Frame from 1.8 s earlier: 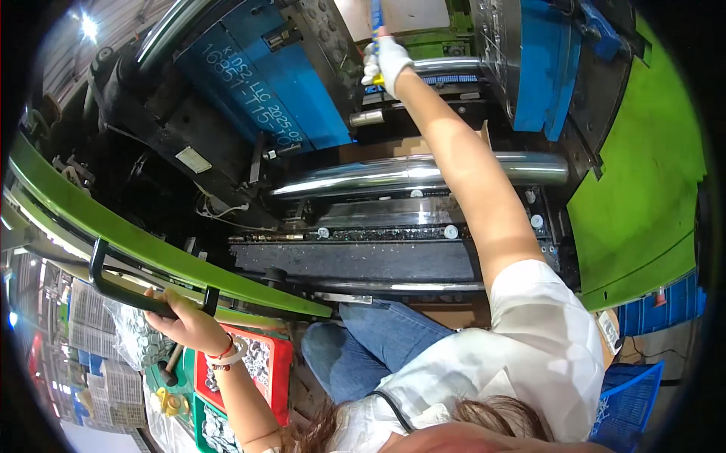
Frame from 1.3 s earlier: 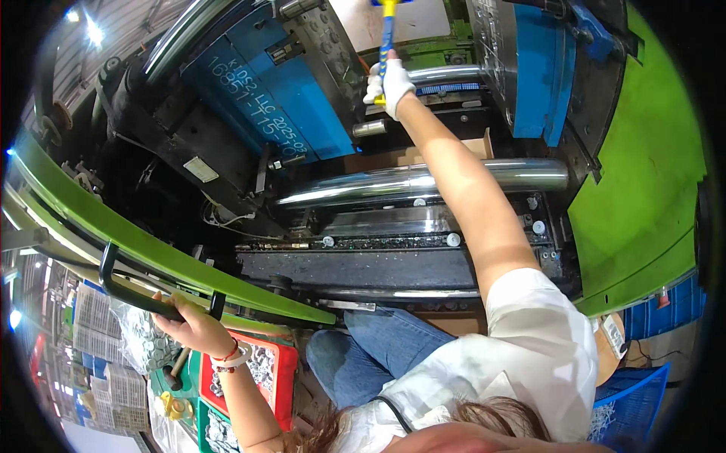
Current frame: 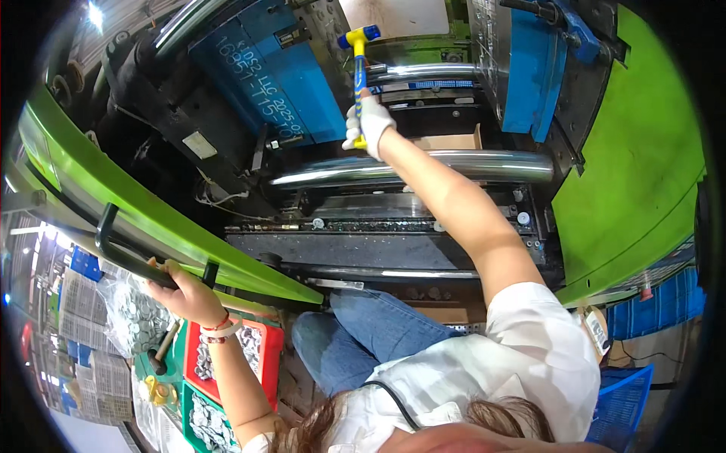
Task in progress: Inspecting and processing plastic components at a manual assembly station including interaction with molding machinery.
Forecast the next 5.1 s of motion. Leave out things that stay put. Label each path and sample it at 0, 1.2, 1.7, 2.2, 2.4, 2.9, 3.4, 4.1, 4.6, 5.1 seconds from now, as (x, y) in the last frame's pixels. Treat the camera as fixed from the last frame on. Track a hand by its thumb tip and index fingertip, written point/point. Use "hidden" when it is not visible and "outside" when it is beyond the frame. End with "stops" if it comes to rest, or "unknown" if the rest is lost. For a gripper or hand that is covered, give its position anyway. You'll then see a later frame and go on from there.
yellow and blue mallet: (360, 79) (387, 52) (405, 41) (394, 44) (380, 52) (381, 59) (369, 86) (425, 70) (419, 78) (418, 52)
right hand: (366, 87)/(353, 109) (403, 84)/(406, 79) (400, 84)/(402, 78) (384, 54)/(368, 73) (383, 59)/(373, 81) (380, 65)/(370, 83) (367, 98)/(358, 117) (406, 80)/(385, 95) (403, 84)/(383, 99) (402, 60)/(382, 69)

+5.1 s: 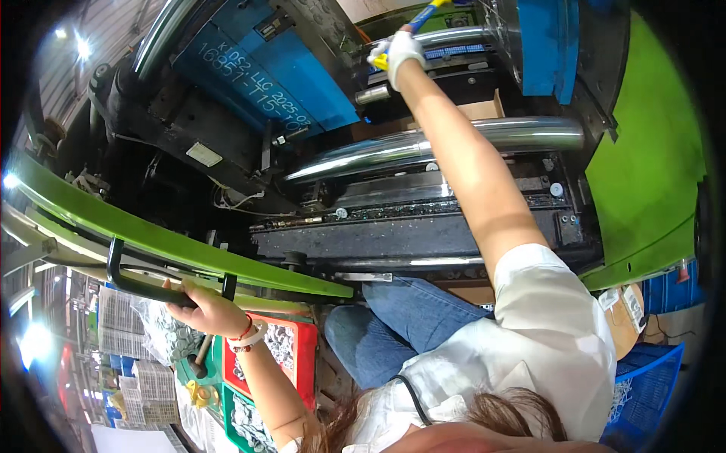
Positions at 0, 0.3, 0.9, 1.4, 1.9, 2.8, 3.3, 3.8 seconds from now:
yellow and blue mallet: (417, 20) (398, 30) (408, 23) (415, 23) (428, 60) (391, 35) (410, 50) (395, 36)
right hand: (401, 30)/(382, 43) (393, 41)/(383, 55) (392, 38)/(376, 56) (393, 34)/(380, 51) (405, 67)/(391, 76) (391, 46)/(381, 61) (401, 63)/(387, 81) (381, 54)/(368, 73)

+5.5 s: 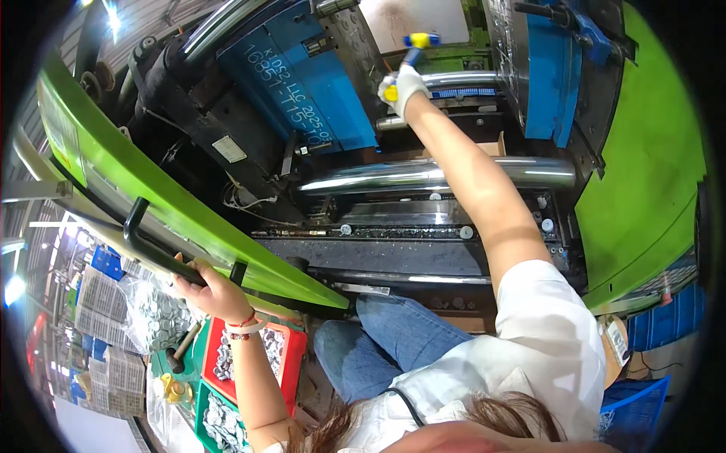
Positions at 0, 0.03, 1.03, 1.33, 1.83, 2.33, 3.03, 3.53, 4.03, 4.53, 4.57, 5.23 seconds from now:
yellow and blue mallet: (411, 59) (419, 59) (544, 345) (647, 399) (611, 383) (622, 374) (606, 385) hidden hidden hidden hidden hidden
green sliding machine door: (187, 229) (187, 229) (185, 222) (183, 221) (287, 238) (468, 252) (390, 273) stops
left hand: (196, 263)/(183, 256) (196, 263)/(183, 256) (192, 241)/(179, 244) (194, 235)/(186, 234) (332, 269)/(310, 249) (589, 327)/(602, 303) (447, 360)/(450, 321) (325, 421)/(319, 415) (427, 437)/(430, 436) (422, 442)/(425, 441) (421, 443)/(424, 442) (398, 436)/(403, 434)
right hand: (407, 59)/(397, 71) (411, 61)/(400, 73) (499, 329)/(505, 317) (545, 352)/(546, 345) (586, 386)/(591, 381) (593, 377)/(599, 374) (489, 332)/(486, 327) (488, 343)/(489, 340) (485, 343)/(486, 341) (503, 339)/(505, 338) (504, 339)/(506, 338) (513, 352)/(517, 350)

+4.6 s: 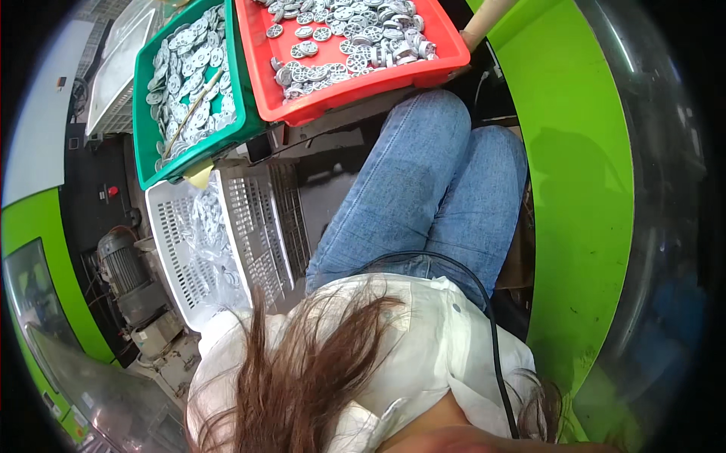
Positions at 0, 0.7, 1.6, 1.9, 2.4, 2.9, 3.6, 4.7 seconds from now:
pair of gray plastic discs: hidden hidden hidden hidden hidden hidden (416, 257) (204, 283)
left hand: (332, 265)/(334, 267) (327, 239)/(331, 241) (360, 165)/(369, 150) (357, 165)/(364, 148) (362, 171)/(377, 154) (363, 170)/(382, 154) (407, 225)/(435, 214) (182, 281)/(197, 256)
right hand: (467, 288)/(467, 288) (458, 305)/(458, 306) (485, 231)/(492, 226) (486, 209)/(488, 206) (485, 187)/(486, 185) (506, 204)/(505, 200) (433, 256)/(432, 235) (541, 225)/(524, 207)

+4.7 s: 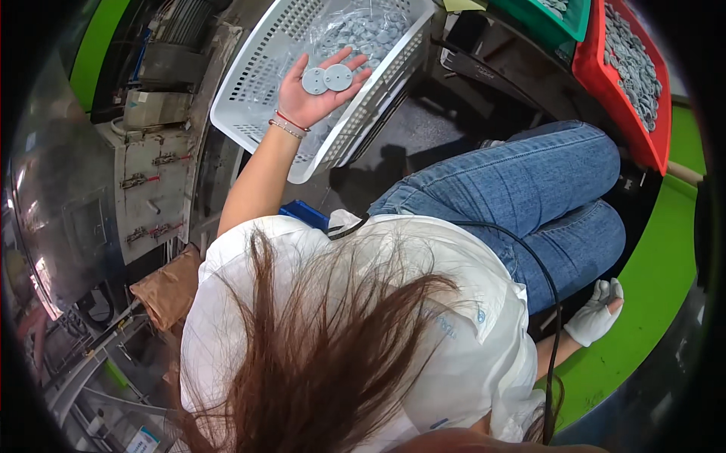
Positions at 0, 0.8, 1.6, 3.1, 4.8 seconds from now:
left hand: (305, 54)/(351, 50) (297, 103)/(290, 103) (614, 168)/(615, 162) (538, 0)/(524, 6) outside/(532, 6)
right hand: (621, 303)/(615, 283) (571, 305)/(568, 294) (539, 278)/(538, 278) (462, 289)/(469, 286) (406, 314)/(401, 317)

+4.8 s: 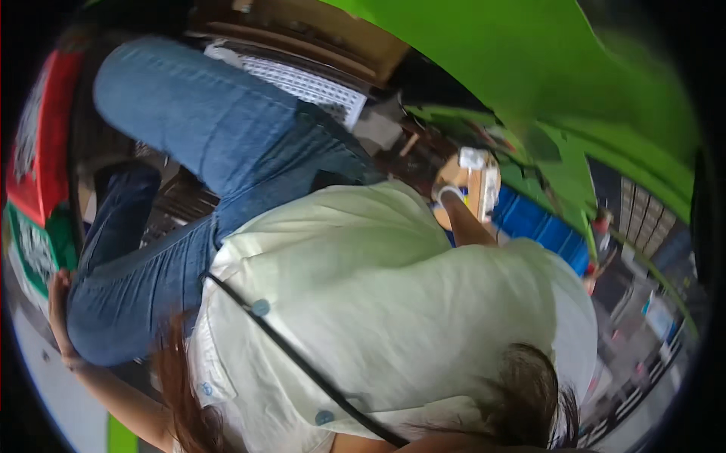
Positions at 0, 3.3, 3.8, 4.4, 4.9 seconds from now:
right hand: (433, 182)/(439, 185) (363, 219)/(374, 218) (418, 228)/(424, 233) (429, 196)/(432, 195) (340, 54)/(344, 47)

